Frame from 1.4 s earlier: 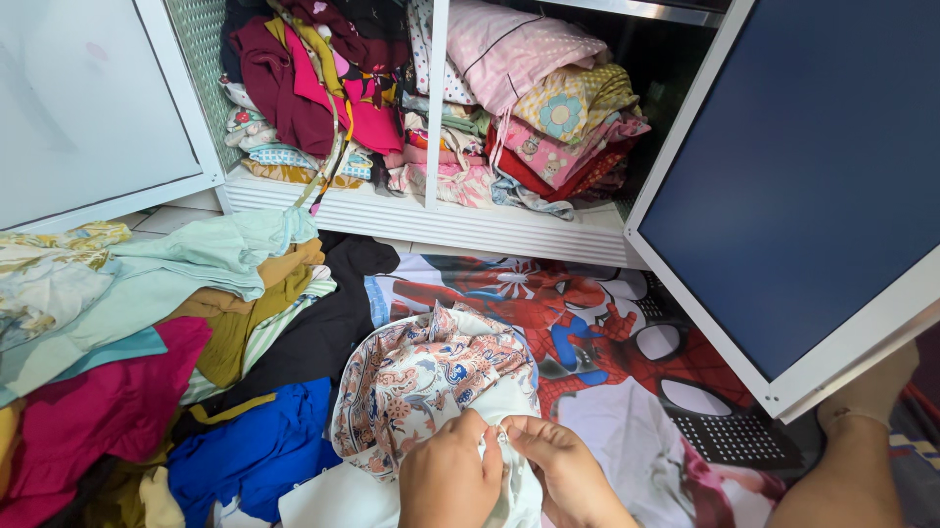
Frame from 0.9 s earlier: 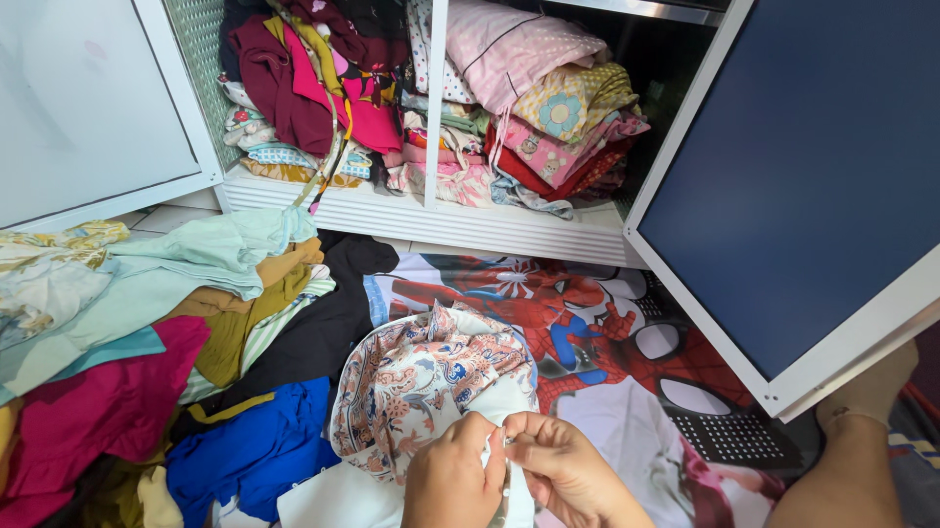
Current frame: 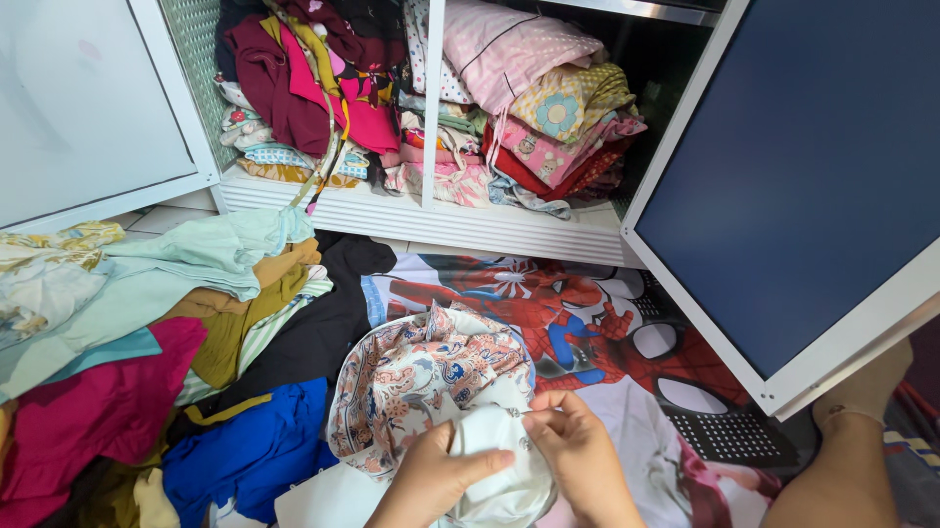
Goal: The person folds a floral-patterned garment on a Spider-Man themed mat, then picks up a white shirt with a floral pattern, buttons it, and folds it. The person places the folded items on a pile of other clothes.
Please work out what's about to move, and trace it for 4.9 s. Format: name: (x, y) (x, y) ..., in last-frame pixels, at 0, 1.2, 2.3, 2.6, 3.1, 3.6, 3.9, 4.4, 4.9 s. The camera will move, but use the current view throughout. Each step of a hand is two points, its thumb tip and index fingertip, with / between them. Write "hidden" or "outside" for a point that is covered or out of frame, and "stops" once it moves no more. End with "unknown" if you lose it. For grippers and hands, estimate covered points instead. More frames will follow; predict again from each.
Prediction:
left hand: (502, 459)/(495, 438) (468, 417)/(475, 412) (490, 433)/(469, 427) (496, 436)/(477, 425) (514, 458)/(494, 438) (507, 445)/(518, 440) (491, 462)/(508, 440) (495, 501)/(504, 445) (507, 450)/(492, 399)

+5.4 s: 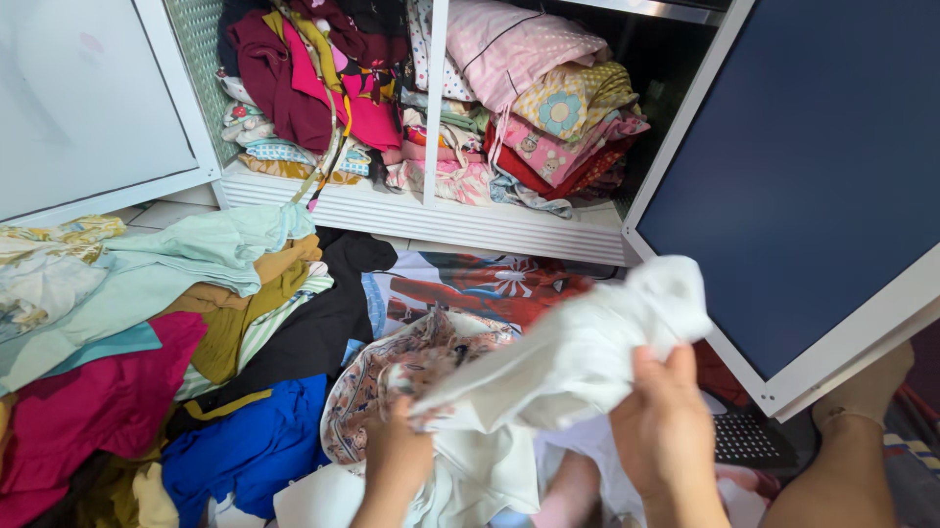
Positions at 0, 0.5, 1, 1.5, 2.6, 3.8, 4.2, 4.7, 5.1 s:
white shirt with floral pattern: (492, 396) (465, 415) (506, 413) (505, 421) (515, 410) stops
left hand: (437, 421)/(416, 394) (456, 438)/(434, 361) (444, 459)/(386, 411) (397, 463)/(380, 456) (468, 445)/(469, 428) (487, 458)/(495, 457) (480, 452)/(486, 455) (505, 466)/(482, 455) (501, 457)/(474, 447)

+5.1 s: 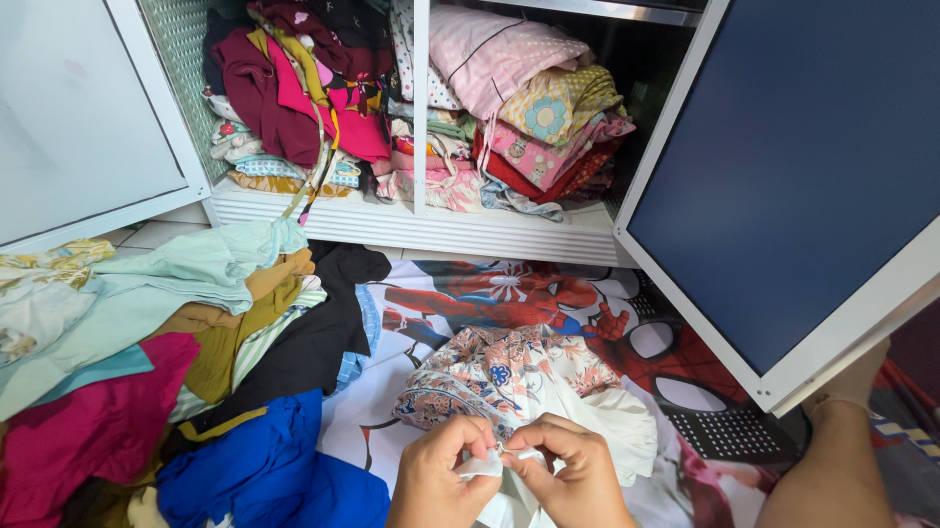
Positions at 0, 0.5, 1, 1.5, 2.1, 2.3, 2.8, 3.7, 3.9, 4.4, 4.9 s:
left hand: (500, 462)/(473, 453) (490, 456)/(486, 430) (482, 451)/(474, 436) (485, 464)/(479, 452) (491, 465)/(477, 438) (465, 453)/(458, 424) (475, 464)/(493, 434) (479, 457)/(481, 448) (461, 464)/(475, 447) (496, 460)/(486, 439) (511, 470)/(489, 463)

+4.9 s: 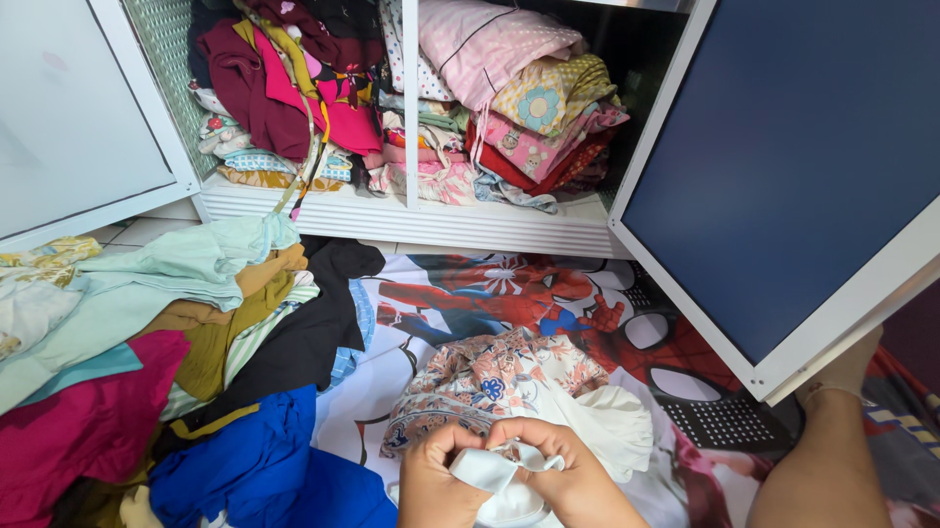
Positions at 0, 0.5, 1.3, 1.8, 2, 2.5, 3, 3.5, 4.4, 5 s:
left hand: (506, 464)/(483, 458) (489, 448)/(466, 448) (500, 459)/(481, 437) (449, 446)/(445, 412) (464, 439)/(454, 416) (471, 460)/(477, 437) (485, 471)/(482, 453) (486, 473)/(480, 458) (529, 505)/(517, 450) (488, 437)/(482, 425)

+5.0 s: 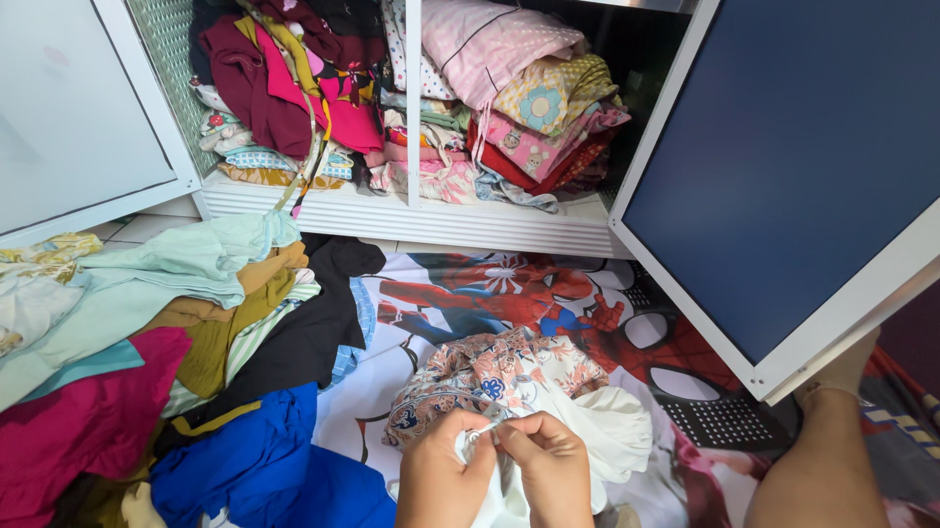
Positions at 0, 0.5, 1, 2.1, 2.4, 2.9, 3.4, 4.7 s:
right hand: (849, 303)/(834, 289) (846, 302)/(825, 288) (851, 301)/(832, 286) (852, 308)/(840, 295) (850, 302)/(832, 287) (850, 301)/(836, 285) (853, 299)/(833, 283) (707, 330)/(684, 319)

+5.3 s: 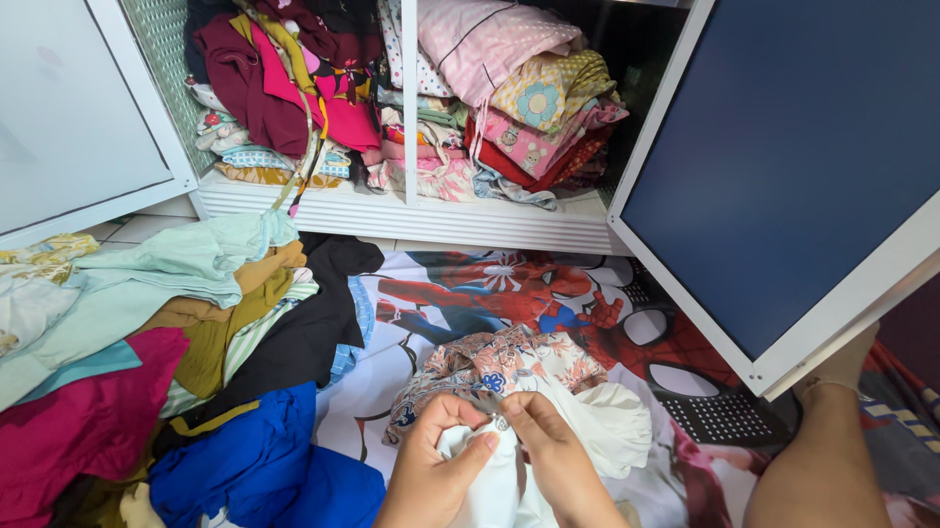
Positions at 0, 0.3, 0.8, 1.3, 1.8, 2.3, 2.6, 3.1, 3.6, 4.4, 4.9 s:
left hand: (492, 441)/(479, 429) (492, 433)/(480, 422) (496, 443)/(486, 429) (442, 405)/(490, 440) (478, 426)/(490, 428) (484, 428)/(491, 435) (489, 430)/(488, 431) (483, 430)/(486, 430) (497, 432)/(493, 433) (480, 454)/(485, 438) (483, 449)/(483, 443)
right hand: (514, 408)/(501, 415) (517, 411)/(505, 420) (510, 424)/(509, 434) (505, 433)/(510, 424) (499, 443)/(494, 427) (495, 434)/(505, 418) (502, 437)/(509, 424) (492, 441)/(506, 422) (510, 434)/(519, 425) (509, 432)/(506, 429) (507, 429)/(506, 427)

